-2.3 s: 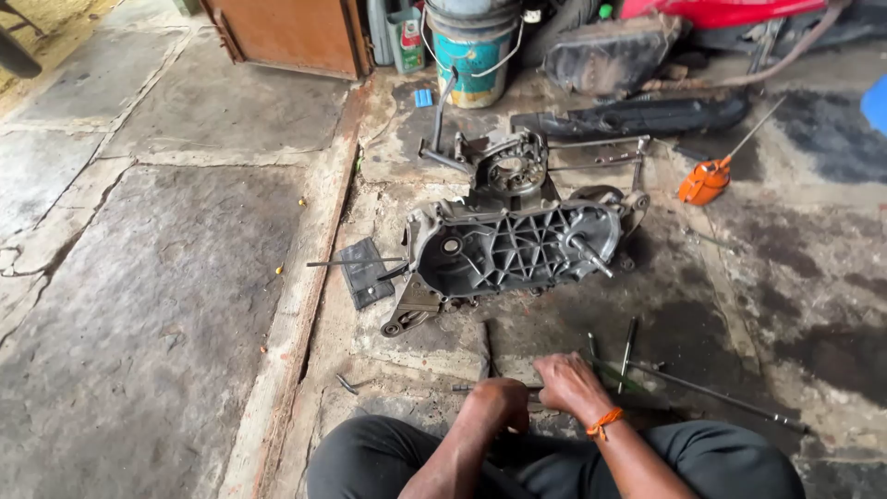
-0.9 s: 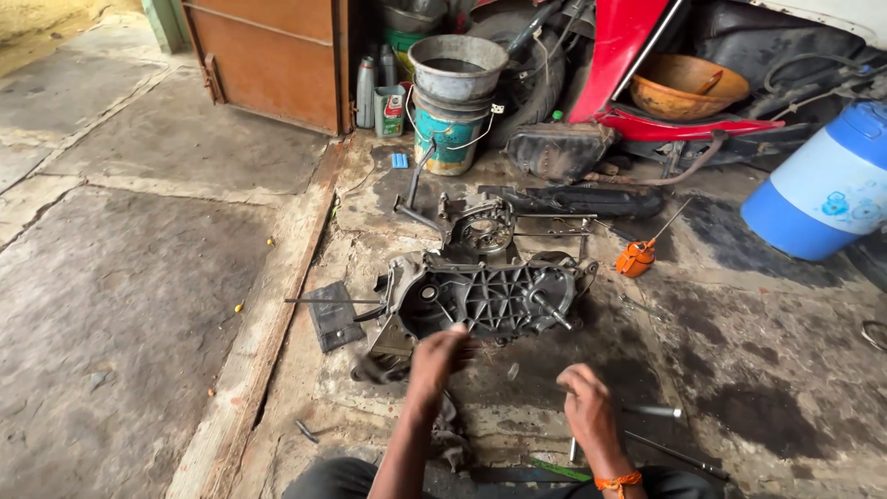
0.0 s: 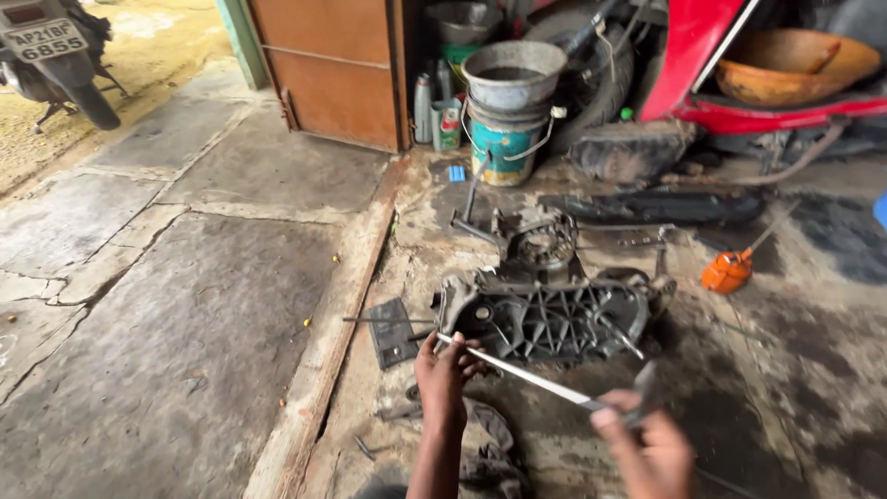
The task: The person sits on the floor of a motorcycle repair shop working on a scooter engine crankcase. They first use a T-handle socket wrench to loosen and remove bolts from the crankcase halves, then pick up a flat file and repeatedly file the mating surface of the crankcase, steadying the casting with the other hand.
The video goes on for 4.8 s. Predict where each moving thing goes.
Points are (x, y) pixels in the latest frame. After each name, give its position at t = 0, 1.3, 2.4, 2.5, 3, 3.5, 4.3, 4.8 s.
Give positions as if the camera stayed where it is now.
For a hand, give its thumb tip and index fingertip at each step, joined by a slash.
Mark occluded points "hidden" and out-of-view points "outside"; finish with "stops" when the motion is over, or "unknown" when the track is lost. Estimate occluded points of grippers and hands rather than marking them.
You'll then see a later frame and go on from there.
T-handle socket wrench: (561, 391) (492, 203) (475, 243) (475, 242) (481, 240) (462, 238) (479, 253) (486, 243)
long scooter crankcase half: (543, 322) (524, 332) (516, 360) (515, 359) (488, 351) (488, 351) (507, 367) (521, 351)
left hand: (456, 334)/(443, 328) (446, 289)/(433, 286) (461, 315)/(449, 339) (460, 316)/(447, 338) (470, 282)/(475, 303) (467, 286)/(476, 302) (479, 316)/(491, 317) (484, 299)/(487, 297)
right hand: (608, 421)/(607, 401) (540, 122)/(513, 152) (514, 155)/(483, 177) (513, 152)/(483, 171) (503, 141)/(471, 169) (450, 154)/(427, 151) (492, 158)/(454, 166) (515, 168)/(487, 173)

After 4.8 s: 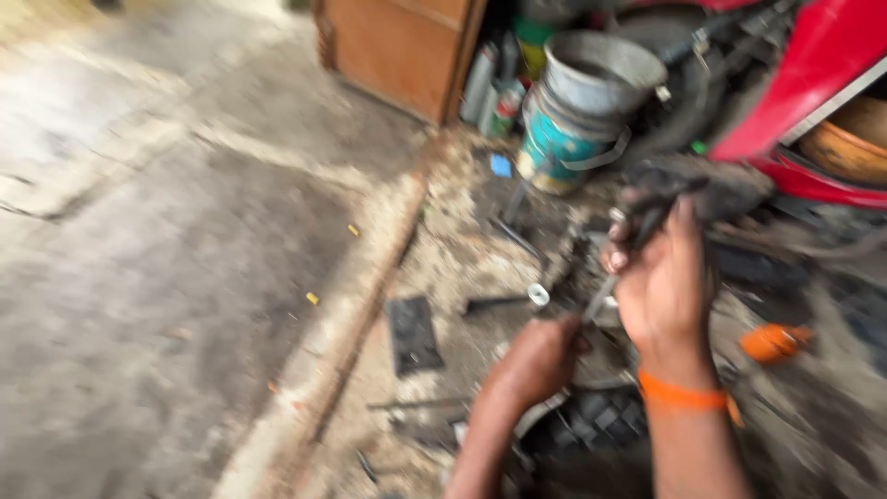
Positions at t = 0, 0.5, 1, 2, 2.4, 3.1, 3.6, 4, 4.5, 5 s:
T-handle socket wrench: (610, 281) (630, 243) (636, 244) (608, 253) (611, 245) (614, 239) (617, 237) (615, 231) (612, 230) (602, 235)
left hand: (579, 343)/(581, 339) (616, 325)/(590, 319) (611, 324)/(586, 323) (604, 331)/(584, 327) (598, 329)/(576, 323) (591, 315)/(575, 308) (594, 327)/(572, 319) (597, 330)/(570, 321) (582, 338)/(566, 305) (554, 345)/(561, 317)
right hand: (700, 205)/(644, 198) (628, 243)/(635, 214) (622, 262)/(626, 234) (607, 283)/(599, 257) (608, 261)/(606, 232) (606, 251)/(601, 225) (612, 249)/(604, 222) (606, 242)/(614, 228) (607, 248)/(606, 223) (608, 244)/(586, 224)

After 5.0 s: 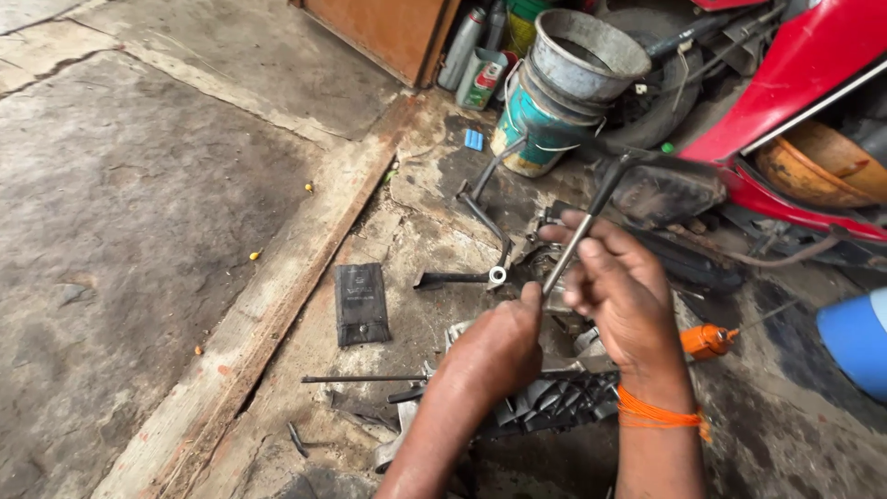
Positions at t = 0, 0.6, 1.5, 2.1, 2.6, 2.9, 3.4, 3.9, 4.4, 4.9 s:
T-handle socket wrench: (582, 233) (593, 237) (616, 265) (625, 269) (594, 258) (595, 256) (602, 247) (595, 251) (621, 284) (597, 244)
long scooter crankcase half: (543, 395) (543, 395) (543, 395) (543, 395) (543, 395) (543, 395) (543, 395) (532, 399) (541, 399) (531, 381)
left hand: (517, 338)/(526, 311) (540, 324)/(539, 274) (557, 336)/(552, 306) (567, 335)/(557, 324) (564, 330)/(545, 308) (553, 324)/(547, 308) (542, 325)/(533, 327) (547, 343)/(529, 343) (548, 400)/(539, 366) (562, 306)/(560, 303)
right hand: (590, 243)/(569, 220) (584, 250)/(578, 228) (578, 264)/(592, 236) (586, 270)/(592, 222) (615, 272)/(603, 242) (656, 241)/(649, 202) (639, 144)/(651, 111) (648, 142)/(619, 128) (704, 203)/(661, 200) (648, 212)/(676, 227)

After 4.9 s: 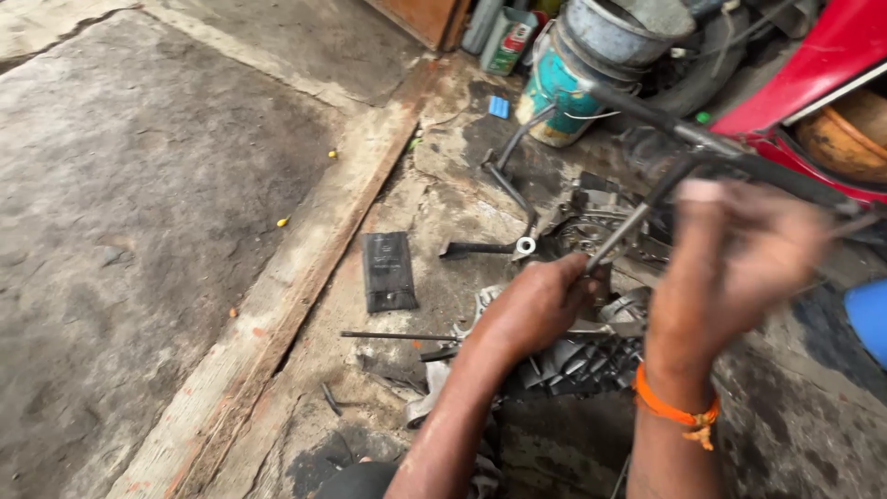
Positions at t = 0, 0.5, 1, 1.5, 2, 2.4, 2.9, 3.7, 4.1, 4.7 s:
T-handle socket wrench: (638, 219) (594, 268) (596, 238) (602, 223) (634, 249) (638, 238) (673, 250) (635, 248) (623, 258) (640, 232)
long scooter crankcase half: (568, 353) (568, 353) (568, 353) (568, 353) (554, 366) (560, 367) (577, 370) (556, 369) stops
left hand: (596, 284)/(593, 281) (588, 289)/(586, 273) (583, 281)/(569, 279) (580, 294)/(567, 289) (549, 375)/(552, 332) (528, 357)/(545, 338) (505, 283)/(498, 281) (529, 299)/(501, 318) (531, 302)/(503, 318) (518, 306)/(502, 320)
right hand: (705, 184)/(734, 201) (579, 146)/(675, 82) (578, 135)/(627, 153) (591, 178)/(620, 104) (714, 190)/(663, 166) (730, 167)/(665, 147) (751, 181)/(683, 174) (759, 189)/(635, 197) (814, 187)/(723, 256) (757, 206)/(739, 194)

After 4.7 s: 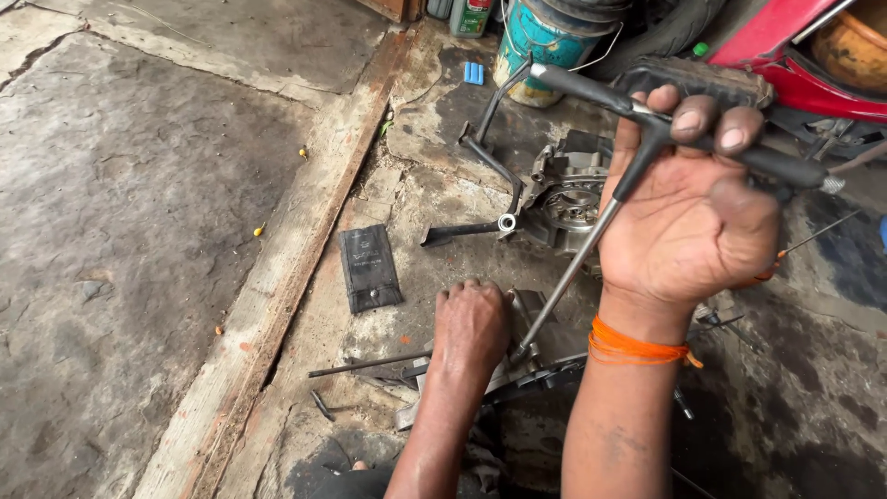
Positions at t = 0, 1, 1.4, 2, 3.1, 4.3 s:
T-handle socket wrench: (604, 222) (572, 276) (546, 186) (558, 171) (547, 222) (589, 206)
long scooter crankcase half: (543, 360) (564, 334) (575, 328) (571, 327) (554, 351) (554, 351)
left hand: (503, 296)/(489, 312) (544, 305)/(552, 286) (544, 252)/(541, 251) (556, 258)/(562, 248) (540, 272)/(538, 266) (566, 277)/(560, 276)
right hand: (742, 179)/(719, 164) (591, 356)/(594, 313) (576, 335)/(590, 298) (579, 331)/(591, 300) (516, 101)/(575, 87) (705, 99)/(635, 166)

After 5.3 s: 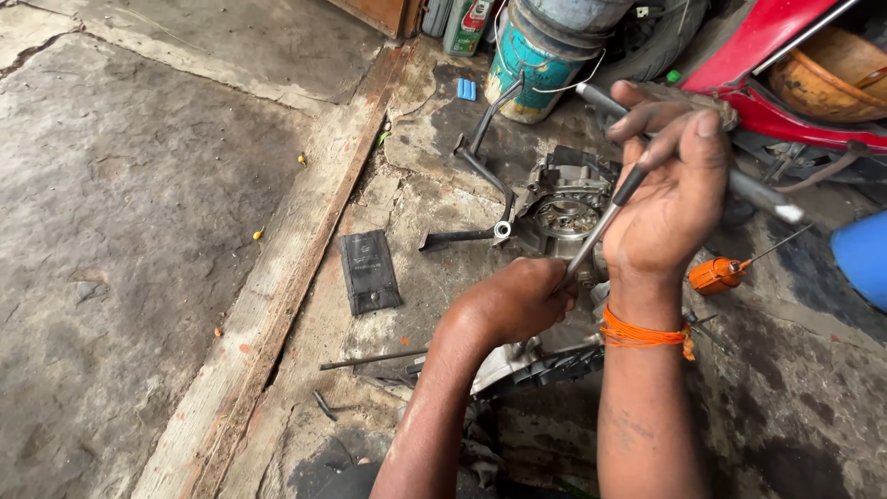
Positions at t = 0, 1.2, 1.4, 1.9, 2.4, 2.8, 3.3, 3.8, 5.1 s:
T-handle socket wrench: (607, 219) (593, 248) (586, 248) (571, 298) (654, 348) (642, 435) outside outside outside
long scooter crankcase half: (547, 353) (545, 352) (545, 353) (524, 339) (546, 364) (569, 435) (574, 419) (577, 427) (582, 433)
left hand: (568, 305)/(566, 299) (572, 313)/(565, 305) (559, 308)/(558, 305) (468, 292)/(444, 287) (496, 327)/(474, 359) (540, 408)/(500, 409) (532, 402)/(493, 373) (555, 408)/(532, 370) (555, 424)/(548, 387)
right hand: (717, 121)/(656, 164) (703, 133)/(643, 183) (682, 165)/(703, 140) (576, 177)/(641, 162) (745, 261)/(750, 237) (685, 321)/(692, 293) outside outside outside

